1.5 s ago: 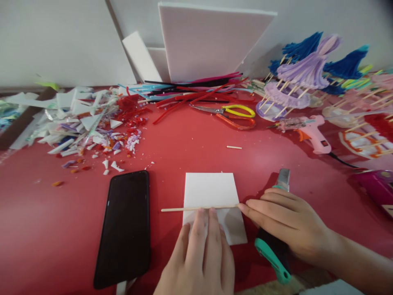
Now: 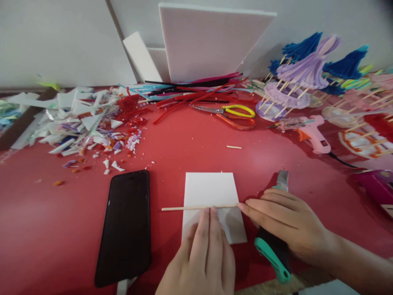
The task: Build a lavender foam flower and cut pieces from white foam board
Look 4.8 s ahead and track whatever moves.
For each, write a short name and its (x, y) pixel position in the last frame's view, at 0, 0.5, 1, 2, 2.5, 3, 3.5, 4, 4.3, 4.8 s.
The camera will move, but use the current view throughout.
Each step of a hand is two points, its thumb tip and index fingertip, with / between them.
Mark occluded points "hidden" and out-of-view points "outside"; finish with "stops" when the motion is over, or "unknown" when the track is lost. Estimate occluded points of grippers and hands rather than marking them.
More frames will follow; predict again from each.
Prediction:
black and teal utility knife: (274, 232) (274, 232) (274, 232) (315, 192) (258, 204) (260, 210) (285, 204) (310, 202) (327, 204) (344, 191)
right hand: (268, 216)/(242, 210) (269, 216)/(244, 210) (267, 215)/(243, 209) (314, 191)/(296, 182) (242, 214)/(235, 203) (250, 219)/(239, 207) (277, 211)/(266, 200) (299, 204)/(289, 197) (318, 205)/(307, 200) (360, 187)/(347, 180)

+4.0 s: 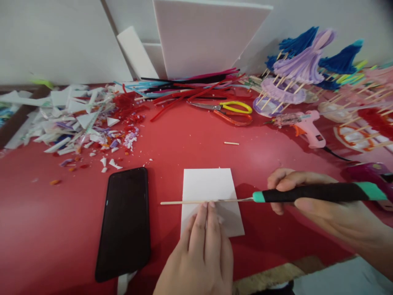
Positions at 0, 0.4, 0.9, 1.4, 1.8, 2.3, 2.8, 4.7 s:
small white foam board square: (210, 202) (210, 202) (210, 202) (210, 202) (210, 202) (210, 202) (217, 204) (223, 217)
long wooden stick: (208, 202) (209, 201) (209, 200) (211, 216) (186, 144) (187, 141) stops
short wooden stick: (232, 143) (232, 143) (232, 143) (232, 143) (232, 143) (232, 143) (230, 143) (210, 195)
black and teal utility knife: (304, 193) (320, 195) (336, 182) (288, 170) (266, 165) (274, 157) hidden (271, 153)
left hand: (217, 244)/(221, 221) (217, 243)/(222, 222) (218, 241)/(223, 217) (204, 212)/(211, 215) (179, 144)/(189, 146) (212, 225)/(222, 188) (209, 227)/(196, 186) (214, 240)/(219, 217)
right hand: (293, 196)/(284, 189) (312, 196)/(301, 191) (351, 177)/(339, 171) unknown

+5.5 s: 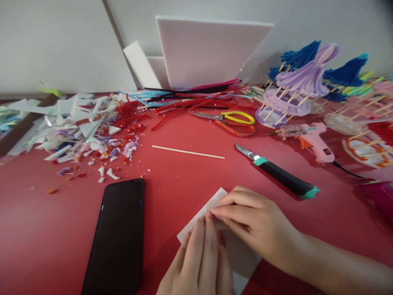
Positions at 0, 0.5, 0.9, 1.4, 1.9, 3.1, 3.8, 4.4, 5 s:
black and teal utility knife: (278, 173) (278, 173) (278, 173) (278, 173) (278, 173) (325, 169) (287, 203) (290, 209) (302, 221)
left hand: (217, 265)/(219, 237) (215, 267)/(219, 235) (215, 267)/(219, 238) (215, 263)/(223, 234) (221, 271)/(223, 235) (220, 267)/(221, 235) (218, 267)/(222, 237) (221, 269)/(221, 235) (225, 270)/(222, 237)
right hand: (223, 213)/(209, 214) (233, 211)/(230, 220) (230, 210)/(230, 222) (232, 213)/(227, 222) (245, 186)/(239, 184) (354, 157)/(276, 177) (261, 213)/(249, 201) (255, 216)/(247, 203) (265, 221)/(256, 211)

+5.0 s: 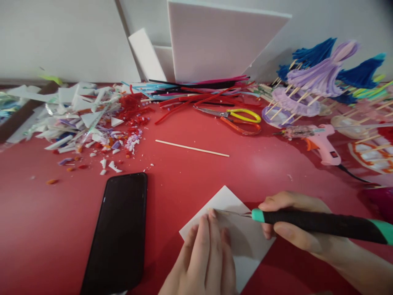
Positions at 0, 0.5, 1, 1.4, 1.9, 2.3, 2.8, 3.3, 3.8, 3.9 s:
short wooden stick: (218, 212) (218, 212) (218, 212) (226, 214) (240, 217) (234, 205) (281, 167) (238, 204) (225, 220) (223, 220)
black and teal utility knife: (308, 222) (323, 229) (333, 230) outside (272, 232) (266, 225) (324, 188) (267, 219) (256, 244) (255, 245)
left hand: (226, 266)/(224, 234) (222, 262)/(225, 233) (222, 261)/(225, 233) (212, 229)/(219, 224) (220, 207)/(223, 218) (228, 208)/(230, 198) (210, 255)/(232, 247) (243, 277)/(241, 252) (226, 277)/(227, 264) (222, 274)/(227, 252)
right hand: (270, 220)/(261, 210) (284, 227)/(279, 216) (305, 224)/(292, 212) outside (247, 223)/(247, 219) (252, 211)/(243, 208) (285, 175)/(288, 174) (248, 208)/(242, 208) (244, 222)/(230, 224) (246, 222)/(229, 221)

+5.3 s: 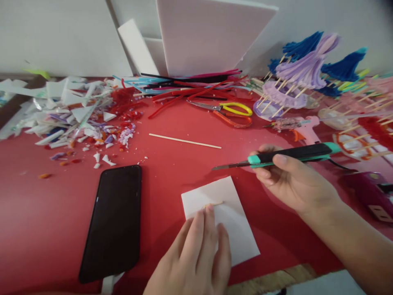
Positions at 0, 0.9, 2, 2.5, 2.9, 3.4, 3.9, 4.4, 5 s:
black and teal utility knife: (279, 157) (267, 182) (272, 182) (285, 180) (266, 197) (243, 217) (239, 217) stops
left hand: (213, 251)/(222, 228) (210, 252)/(220, 230) (211, 254)/(220, 230) (212, 253)/(219, 229) (214, 254)/(222, 229) (217, 258)/(221, 231) (216, 255)/(219, 233) stops
right hand: (266, 156)/(265, 151) (254, 185)/(261, 184) (253, 184)/(262, 181) (274, 176)/(274, 170) unknown

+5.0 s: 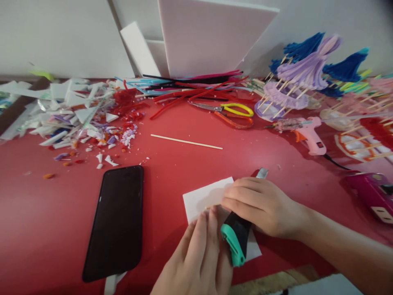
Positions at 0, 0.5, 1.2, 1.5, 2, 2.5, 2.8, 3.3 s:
black and teal utility knife: (241, 218) (240, 218) (240, 218) (240, 218) (240, 218) (327, 200) (299, 181) (275, 178)
right hand: (235, 206)/(225, 206) (235, 206)/(224, 207) (236, 206)/(224, 206) (236, 205)/(223, 205) (237, 205)/(224, 206) (310, 222)/(291, 175) (286, 188)/(276, 180) (267, 179)/(262, 179)

